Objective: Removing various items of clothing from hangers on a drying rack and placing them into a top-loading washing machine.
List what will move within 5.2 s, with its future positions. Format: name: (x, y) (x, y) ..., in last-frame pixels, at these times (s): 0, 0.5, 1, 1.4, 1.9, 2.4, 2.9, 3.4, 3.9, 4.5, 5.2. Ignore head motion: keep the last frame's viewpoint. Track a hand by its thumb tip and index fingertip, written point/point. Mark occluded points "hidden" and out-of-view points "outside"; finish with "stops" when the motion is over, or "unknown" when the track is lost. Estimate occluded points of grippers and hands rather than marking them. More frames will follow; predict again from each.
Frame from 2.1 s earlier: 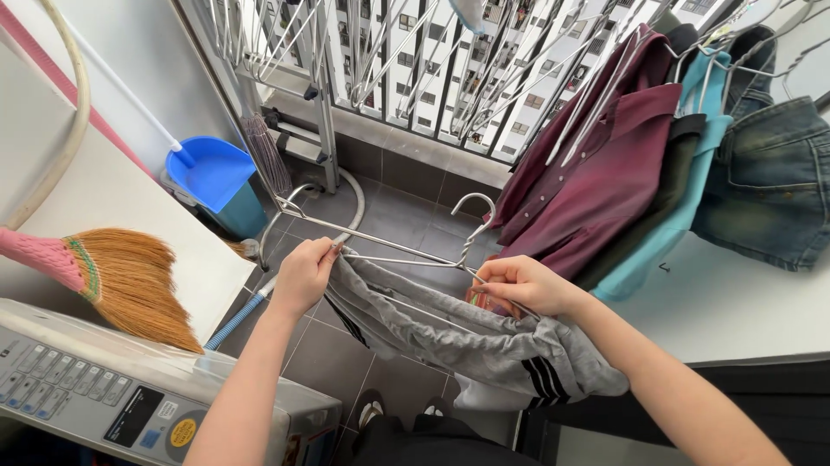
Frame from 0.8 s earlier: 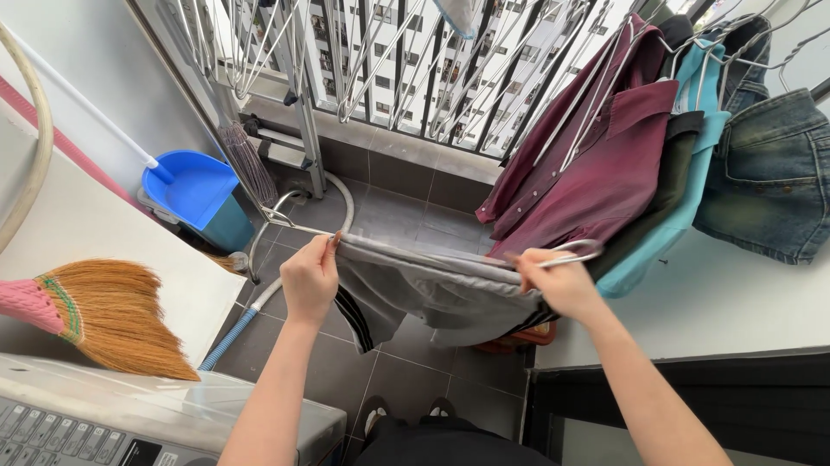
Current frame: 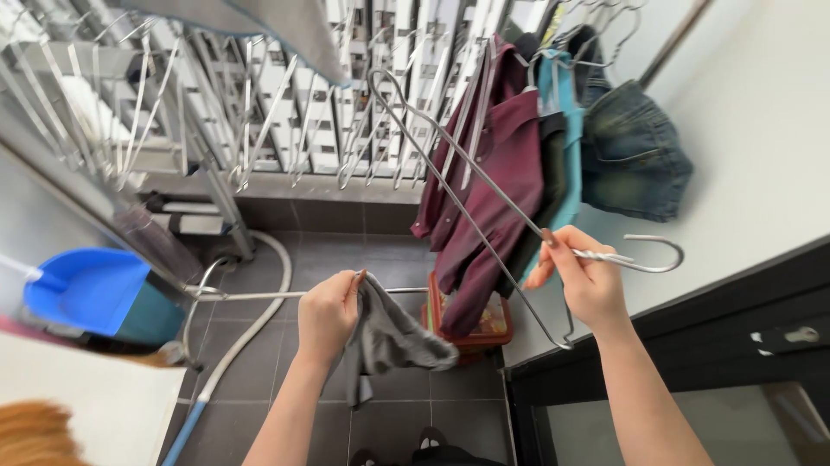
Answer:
grey shorts with black stripes: (386, 337) (407, 311) (437, 302) (446, 294) (436, 278) (431, 267) (399, 282) (347, 316) (330, 318) (305, 304) (227, 345)
silver wire hanger: (499, 220) (554, 228) (527, 186) (520, 141) (516, 128) (508, 130) stops
left hand: (358, 277)/(357, 287) (392, 250)/(390, 261) (423, 234)/(413, 251) (433, 224)/(421, 243) (422, 224)/(412, 240) (416, 215)/(407, 234) (372, 219)/(373, 229) (277, 290)/(285, 305) (358, 379)/(269, 317) (314, 327)/(306, 335) (159, 366)/(143, 365)
right hand: (543, 240)/(535, 270) (584, 202)/(569, 224) (543, 132)/(531, 163) (530, 67)/(521, 93) (518, 54)/(517, 74) (508, 71)/(513, 97) (438, 247)/(433, 221) (395, 279)/(391, 282) (340, 279)/(338, 288) (368, 306)/(342, 274) (369, 352)/(364, 337)

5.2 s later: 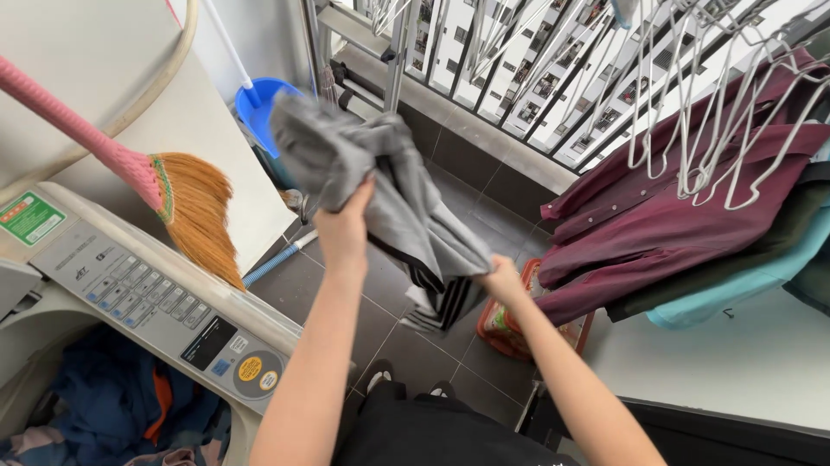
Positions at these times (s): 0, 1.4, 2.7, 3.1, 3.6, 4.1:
grey shorts with black stripes: (389, 201) (198, 396) (101, 456) (112, 425) (127, 430) (33, 434)
left hand: (378, 175)/(355, 172) (188, 365)/(155, 356) (154, 404)/(89, 383) (154, 385)/(108, 357) (177, 383)/(118, 361) (202, 335)/(173, 309)
right hand: (470, 281)/(472, 267) (330, 397)/(281, 309) (146, 399)/(147, 354) (161, 372)/(164, 338) (163, 383)/(167, 345) (246, 338)/(235, 328)

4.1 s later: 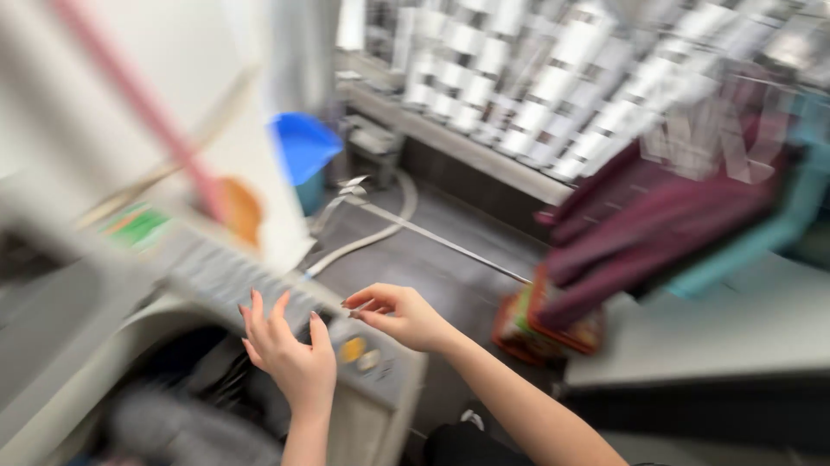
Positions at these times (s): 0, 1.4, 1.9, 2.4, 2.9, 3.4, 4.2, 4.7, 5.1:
maroon button-up shirt: (655, 214) (655, 214) (670, 193) (676, 212) (664, 277) (659, 299) (629, 303) (601, 279) (607, 271)
silver wire hanger: hidden (767, 100) (788, 95) (796, 128) (773, 204) (762, 232) (694, 227) (698, 219) (701, 215)
left hand: (311, 320)/(286, 297) (662, 222)/(653, 221) (644, 213)/(640, 217) (643, 213)/(639, 217) (690, 197)/(687, 193) (733, 210)/(728, 183) (640, 211)/(643, 205) (591, 189)/(585, 188) (584, 173)/(579, 176)
right hand: (362, 314)/(347, 307) (765, 105)/(774, 97) (798, 88)/(786, 92) (803, 127)/(791, 134) (780, 193)/(776, 218) (770, 228)/(775, 251) (715, 218)/(725, 236) (725, 211)/(732, 228) (738, 209)/(741, 226)

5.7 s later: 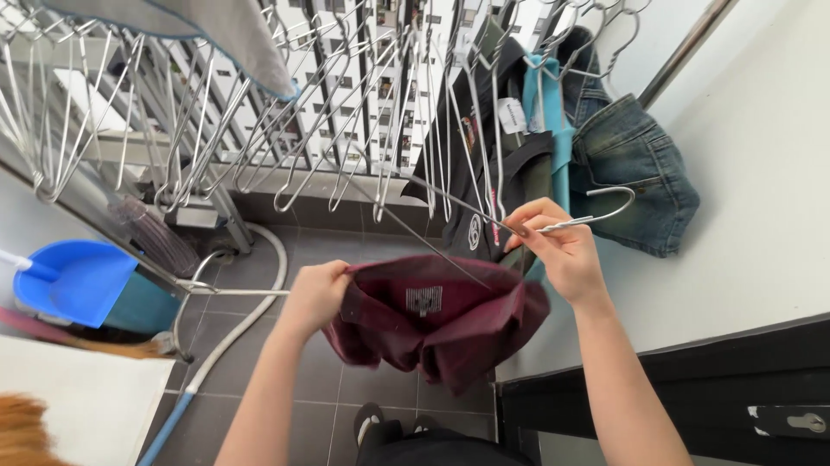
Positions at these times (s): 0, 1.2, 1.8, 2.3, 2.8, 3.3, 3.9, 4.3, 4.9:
maroon button-up shirt: (434, 317) (413, 303) (411, 300) (402, 299) (385, 299) (370, 310) (362, 357) (299, 385) outside
silver wire hanger: (486, 233) (544, 172) (514, 143) (522, 155) (507, 159) (507, 159) (507, 159) (507, 159) hidden
left hand: (346, 278)/(354, 274) (397, 251)/(393, 259) (395, 249)/(392, 259) (388, 243)/(388, 242) (362, 243)/(362, 242) (312, 288)/(316, 289) (360, 338)/(337, 324) (294, 356)/(272, 359) outside
right hand: (514, 230)/(509, 250) (540, 105)/(539, 143) (517, 63)/(532, 92) (513, 93)/(526, 98) (415, 300)/(418, 243) (399, 277)/(402, 280) (348, 312)/(348, 324) (361, 423)/(338, 320) (248, 389)/(241, 377)

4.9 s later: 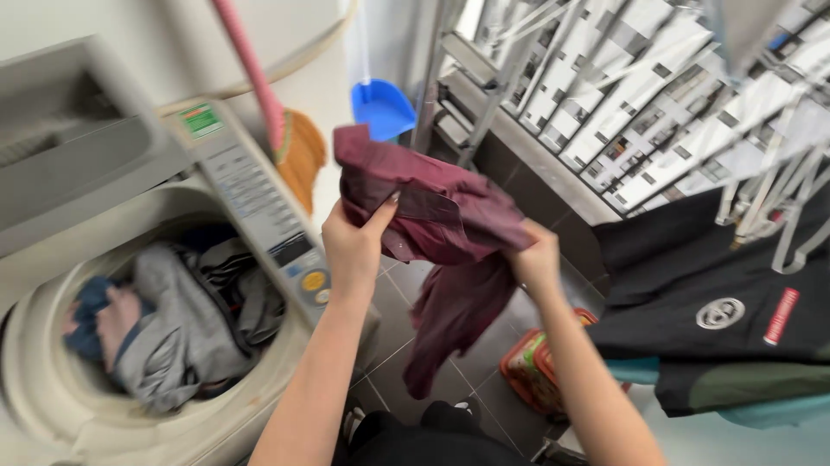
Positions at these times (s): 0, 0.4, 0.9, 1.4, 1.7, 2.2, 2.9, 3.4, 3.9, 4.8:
maroon button-up shirt: (441, 233) (321, 225) (149, 286) (163, 291) (146, 284) (168, 293) (166, 287) (160, 284) (143, 293) (161, 294)
left hand: (396, 200)/(370, 185) (334, 308)/(235, 187) (188, 278)/(169, 268) (71, 305)/(47, 315) (33, 336)/(8, 351) (107, 344)/(76, 336) (125, 323)/(100, 295) (123, 333)/(115, 307) (105, 311)/(22, 310) (165, 297)/(117, 290)
right hand: (492, 242)/(499, 230) (407, 174)/(396, 176) (68, 278)/(50, 194) (253, 301)/(231, 259) (215, 277)/(196, 267) (207, 311)/(168, 269) (225, 293)/(200, 250) (214, 298)/(205, 247) (215, 308)/(218, 257) (173, 308)/(221, 257)

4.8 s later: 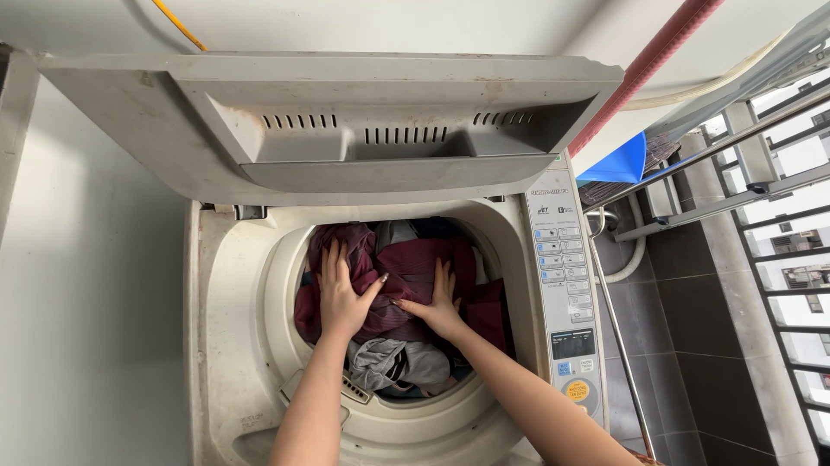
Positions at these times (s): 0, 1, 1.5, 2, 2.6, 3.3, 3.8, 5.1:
maroon button-up shirt: (396, 285) (406, 281) (402, 303) hidden hidden hidden hidden hidden
left hand: (385, 278)/(347, 245) (377, 273)/(339, 239) (505, 312)/(473, 269) outside outside outside outside outside
right hand: (395, 300)/(440, 259) (413, 309)/(438, 274) (630, 402)/(614, 375) outside outside outside outside outside

